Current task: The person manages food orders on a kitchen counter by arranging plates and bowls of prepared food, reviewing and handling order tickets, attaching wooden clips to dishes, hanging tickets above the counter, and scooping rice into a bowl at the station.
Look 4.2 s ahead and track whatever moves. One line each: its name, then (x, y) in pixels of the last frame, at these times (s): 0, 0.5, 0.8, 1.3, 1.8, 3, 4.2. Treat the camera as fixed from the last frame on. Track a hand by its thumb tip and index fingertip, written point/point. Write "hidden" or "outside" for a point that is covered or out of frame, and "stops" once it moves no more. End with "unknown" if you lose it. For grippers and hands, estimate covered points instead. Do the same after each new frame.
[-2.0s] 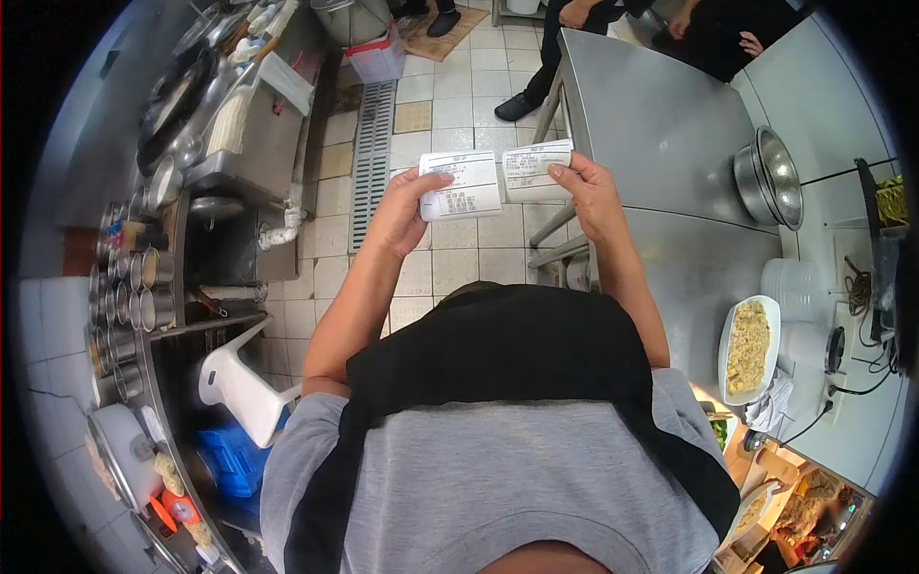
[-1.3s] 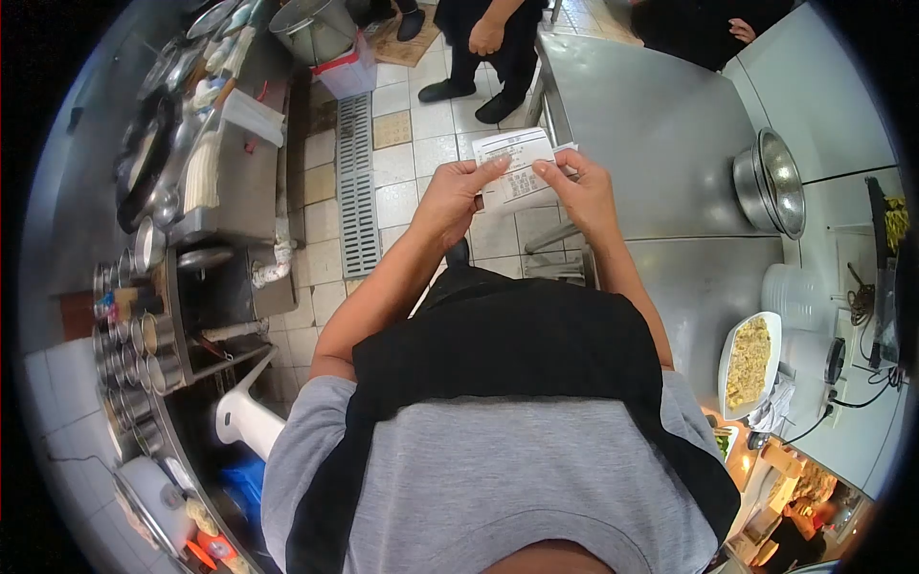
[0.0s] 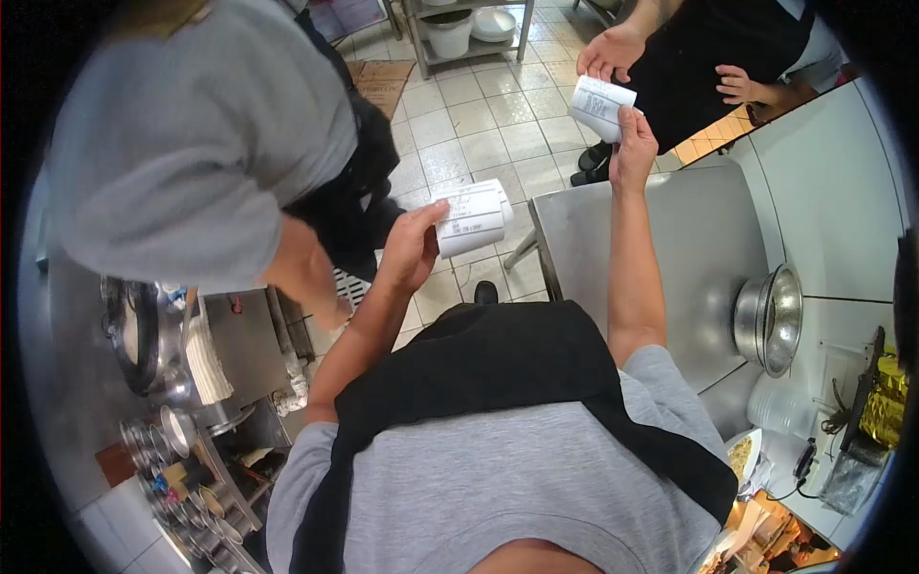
stack of white order tickets: (470, 218) (476, 226) (467, 237) (561, 351) (618, 562) outside outside
left hand: (442, 203)/(459, 205) (446, 209)/(463, 215) (438, 220)/(455, 223) (538, 342)/(554, 342) (621, 560)/(621, 556) outside outside
right hand: (626, 108)/(616, 104) (606, 109)/(605, 119) (612, 110)/(611, 125) (609, 353)/(592, 345) (615, 571)/(618, 563) outside outside

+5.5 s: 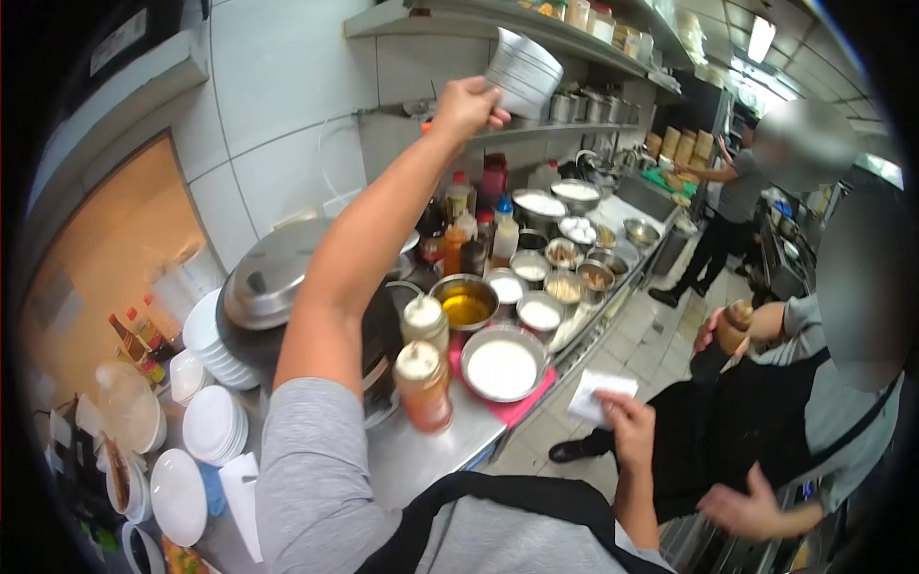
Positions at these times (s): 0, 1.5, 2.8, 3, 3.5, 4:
stack of white order tickets: (602, 397) (606, 346) hidden hidden hidden hidden
white printed order ticket: (524, 75) (488, 27) hidden hidden hidden hidden
left hand: (495, 96)/(501, 94) (494, 30)/(490, 31) unknown
right hand: (606, 409)/(599, 399) (611, 349)/(606, 344) unknown

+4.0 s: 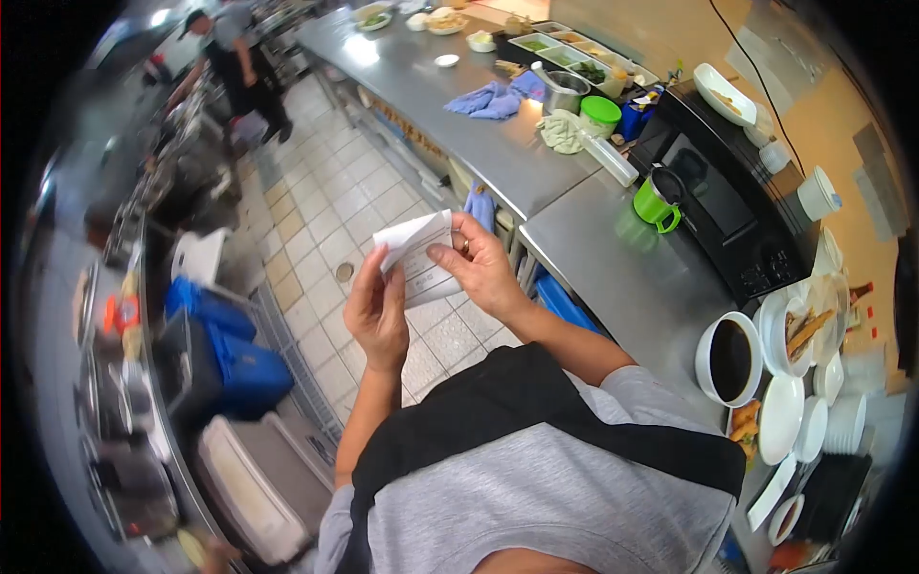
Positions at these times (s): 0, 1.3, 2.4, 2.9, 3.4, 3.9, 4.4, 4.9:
stack of white order tickets: (418, 258) (414, 38) (442, 38) (446, 27) stops
left hand: (400, 273)/(383, 245) (402, 37)/(401, 37) (437, 42)/(445, 25) (441, 31)/(444, 10) (441, 30)/(444, 8) (440, 32)/(445, 11) (440, 33)/(446, 17) (433, 37)/(438, 31)
right hand: (431, 250)/(428, 226) (431, 47)/(419, 40) (642, 108)/(644, 118) (638, 117)/(640, 121) (586, 55)/(595, 56) (466, 19)/(488, 8) (461, 19)/(488, 4) (464, 5)/(463, 4)

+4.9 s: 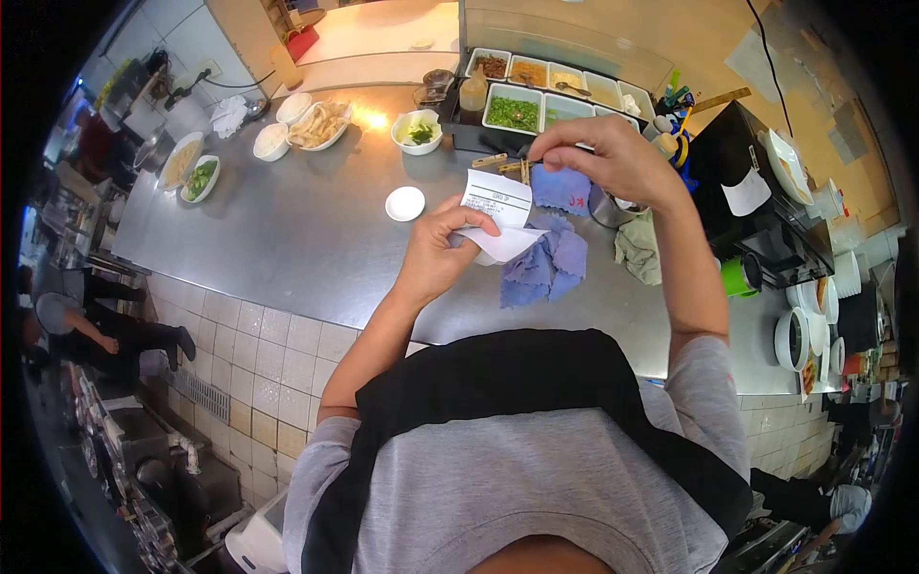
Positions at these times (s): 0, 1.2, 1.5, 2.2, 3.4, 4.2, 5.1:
stack of white order tickets: (498, 218) (543, 215) (530, 196) (524, 166) (548, 127) (537, 146) (543, 130)
white printed order ticket: (497, 198) (534, 184) (516, 172) hidden (704, 27) outside outside
left hand: (476, 242)/(495, 232) (511, 218)/(513, 205) (501, 203)/(503, 186) (503, 174)/(504, 159) (531, 157)/(533, 138) (525, 173)/(524, 156) (533, 161)/(533, 144)
right hand: (553, 160)/(536, 152) (684, 166)/(690, 177) (686, 168)/(684, 169) (690, 178)/(692, 184) (719, 20)/(715, 18) outside outside

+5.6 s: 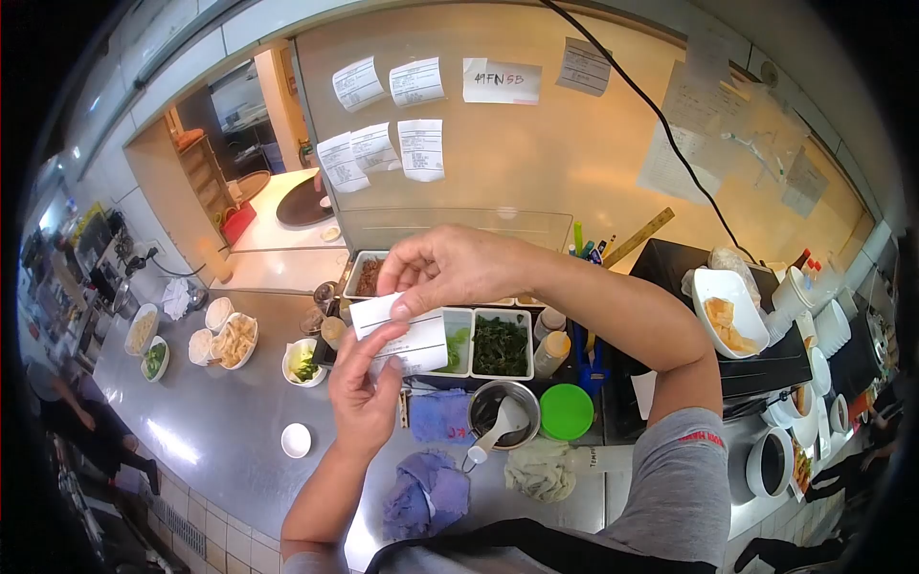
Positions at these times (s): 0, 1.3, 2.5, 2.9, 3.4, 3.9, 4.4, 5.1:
stack of white order tickets: (401, 334) (521, 70) (510, 64) (518, 58) stops
white printed order ticket: (358, 83) (358, 83) (358, 83) (358, 83) (358, 83) (342, 80) (192, 383) (148, 367)
left hand: (394, 363)/(398, 329) (305, 522)/(283, 504) (300, 513)/(284, 505) (304, 522)/(283, 507) (286, 525)/(263, 504) (194, 449)/(184, 431) (183, 423)/(178, 399) (150, 373)/(147, 361)
right hand: (397, 305)/(395, 296) (534, 25)/(531, 22) (518, 53)/(516, 41) (422, 246)/(419, 236) (385, 243)/(377, 221) (346, 69)/(353, 74) (184, 376)/(191, 371) (329, 520)/(330, 501)

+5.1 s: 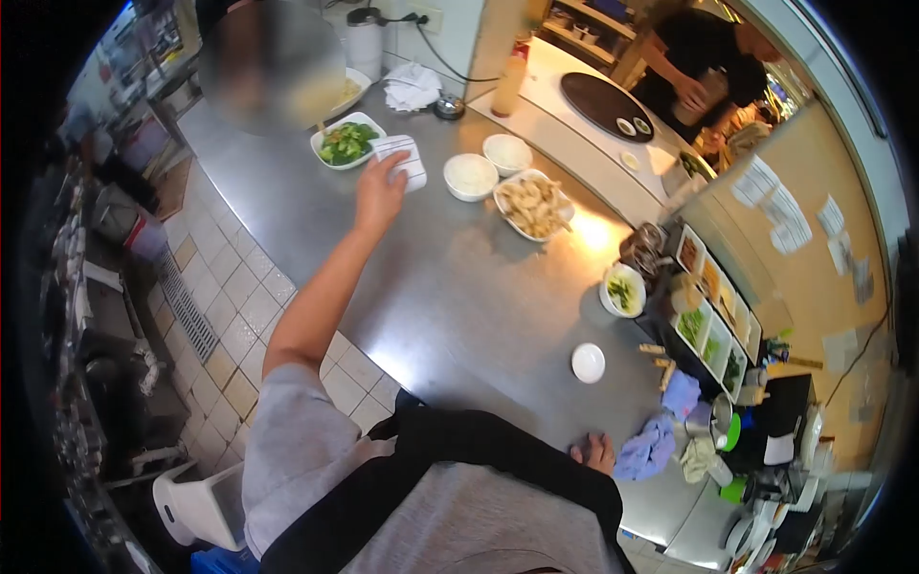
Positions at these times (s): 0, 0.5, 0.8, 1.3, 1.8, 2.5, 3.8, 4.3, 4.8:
white printed order ticket: (401, 162) (411, 60) (412, 90) hidden hidden hidden hidden hidden hidden
square white dish of browned food: hidden (265, 97) (265, 97) (267, 90) (254, 108) (227, 191) (649, 451) (639, 454) (618, 443)
crumpled blue-purple cloth: (646, 448) (646, 448) (646, 448) (646, 448) (646, 448) (653, 443) (643, 503) (636, 499) (629, 495)
left hand: (403, 173)/(410, 154) (411, 64)/(411, 50) (419, 83)/(416, 82) (259, 88)/(245, 91) (259, 120)/(264, 123) (225, 208)/(228, 214) (629, 469)/(648, 442) (620, 470)/(639, 437) (597, 463)/(613, 427)
right hand: (575, 450)/(594, 434) (569, 444)/(588, 431) (571, 443)/(589, 432) (597, 461)/(608, 460) (600, 445)/(617, 443) (657, 448)/(665, 447) (670, 484)/(663, 467) (678, 468)/(655, 444) (662, 466)/(644, 445)

